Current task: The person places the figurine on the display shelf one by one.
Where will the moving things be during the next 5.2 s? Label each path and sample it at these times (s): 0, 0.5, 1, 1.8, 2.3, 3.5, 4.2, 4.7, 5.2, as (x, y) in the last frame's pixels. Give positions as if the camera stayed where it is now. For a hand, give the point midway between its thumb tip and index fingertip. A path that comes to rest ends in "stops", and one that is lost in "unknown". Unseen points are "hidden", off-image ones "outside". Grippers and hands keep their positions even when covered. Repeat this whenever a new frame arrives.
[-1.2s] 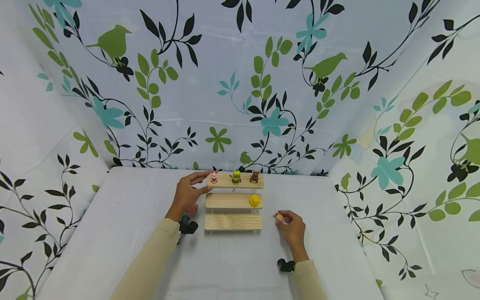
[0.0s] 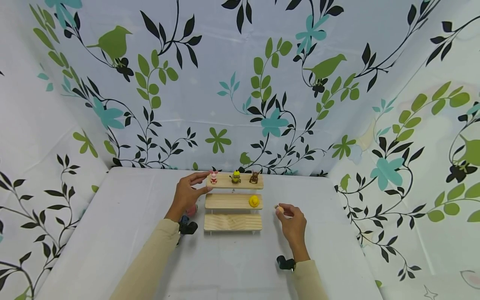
small beige figurine: (280, 210) (281, 207) (281, 205) (279, 202) (277, 198) (268, 196) (259, 194) (250, 195) (244, 196)
right hand: (274, 208) (275, 205) (275, 202) (273, 201) (272, 198) (265, 194) (255, 193) (247, 194) (240, 195)

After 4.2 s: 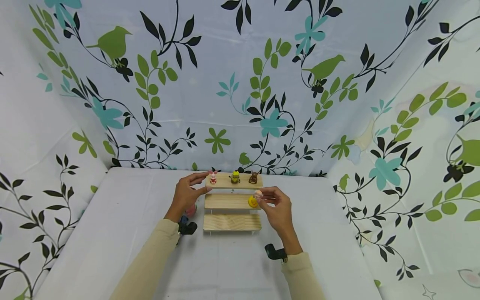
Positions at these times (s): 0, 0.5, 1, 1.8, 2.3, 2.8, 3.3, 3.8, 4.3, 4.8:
small beige figurine: (258, 194) (250, 195) (243, 196) (235, 199) stops
right hand: (254, 193) (246, 194) (239, 195) (231, 198) (230, 199) (229, 198) (231, 197) (239, 196) (247, 198) (253, 200)

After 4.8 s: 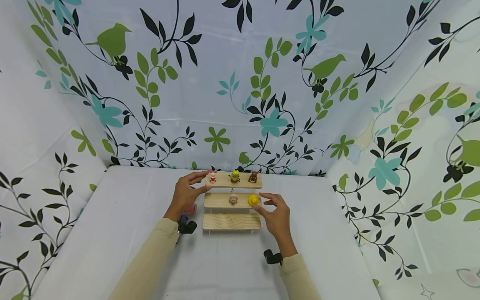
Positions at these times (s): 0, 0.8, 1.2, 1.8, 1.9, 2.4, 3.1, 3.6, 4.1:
left hand: (207, 179) (206, 179) (207, 179) (199, 181) (197, 183) (190, 198) (189, 205) (189, 204) (183, 199)

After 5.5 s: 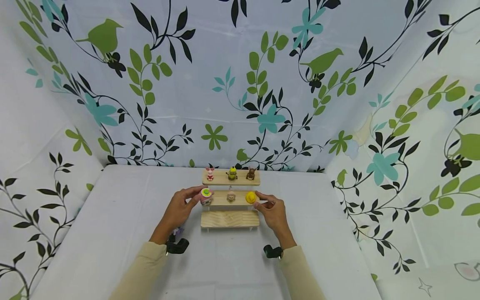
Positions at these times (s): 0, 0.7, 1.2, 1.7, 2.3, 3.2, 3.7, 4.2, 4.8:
left hand: (201, 190) (208, 190) (206, 191) (205, 190) (199, 192) (178, 208) (178, 215) (178, 216) (179, 212)

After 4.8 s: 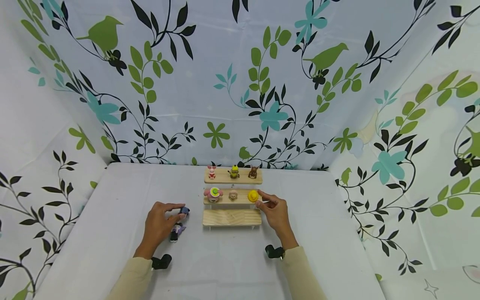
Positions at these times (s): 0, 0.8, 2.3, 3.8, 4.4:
blue-gray figurine: (185, 212) (190, 209) (214, 216) stops
left hand: (181, 210) (186, 208) (210, 213) (191, 213) (171, 212)

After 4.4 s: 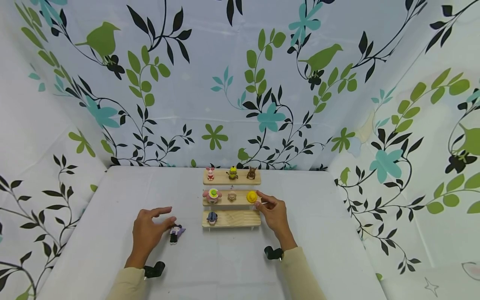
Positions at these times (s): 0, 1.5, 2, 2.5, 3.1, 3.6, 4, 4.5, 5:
yellow and red bear figurine: hidden (168, 224) (166, 222) (170, 214) (174, 212) (173, 215) (175, 217) (179, 215) (188, 214)
left hand: (170, 214) (165, 223) (164, 223) (167, 212) (172, 210) (173, 213) (173, 214) (177, 212) (186, 211)

